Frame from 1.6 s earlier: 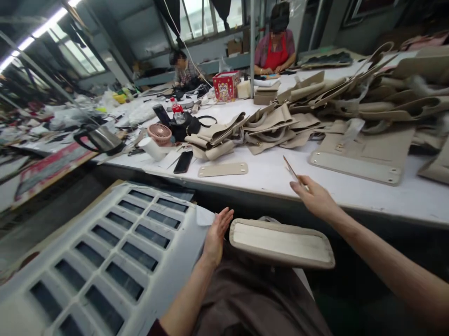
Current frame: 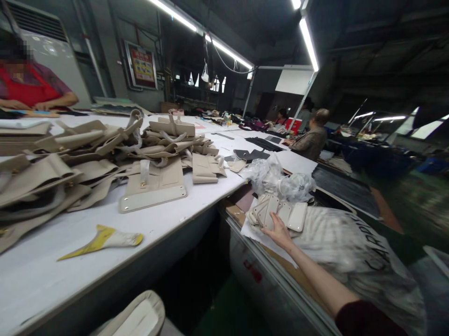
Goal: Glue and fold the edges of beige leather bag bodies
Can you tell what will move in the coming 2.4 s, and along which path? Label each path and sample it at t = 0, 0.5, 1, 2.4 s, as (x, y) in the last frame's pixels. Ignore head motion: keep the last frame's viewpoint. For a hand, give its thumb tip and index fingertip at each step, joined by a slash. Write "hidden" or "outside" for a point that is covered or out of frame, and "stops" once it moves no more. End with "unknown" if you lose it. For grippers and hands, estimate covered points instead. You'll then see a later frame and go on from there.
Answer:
beige base panel with studs: (267, 213) (285, 209) (237, 194) outside
right hand: (263, 225)/(267, 212) (285, 204)/(287, 204) (253, 192)/(247, 186) (129, 306)/(152, 310)

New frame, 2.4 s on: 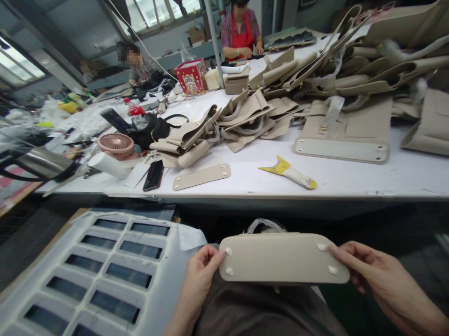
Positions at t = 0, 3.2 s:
beige leather bag body: (281, 284) (276, 272)
beige base panel with studs: (283, 259) (271, 256)

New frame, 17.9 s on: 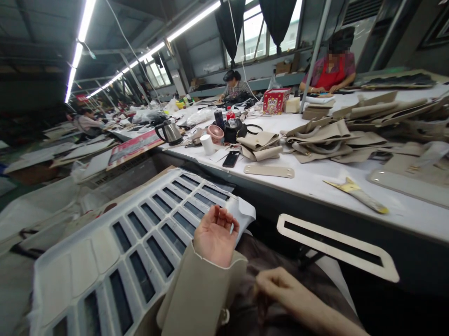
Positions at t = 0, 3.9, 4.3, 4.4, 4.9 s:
beige leather bag body: hidden (316, 238) (318, 239) (327, 237) (324, 237)
right hand: (254, 284)/(257, 308) (394, 258)/(403, 278) (389, 257)/(403, 281) (389, 257)/(400, 282) (395, 262)/(403, 284)

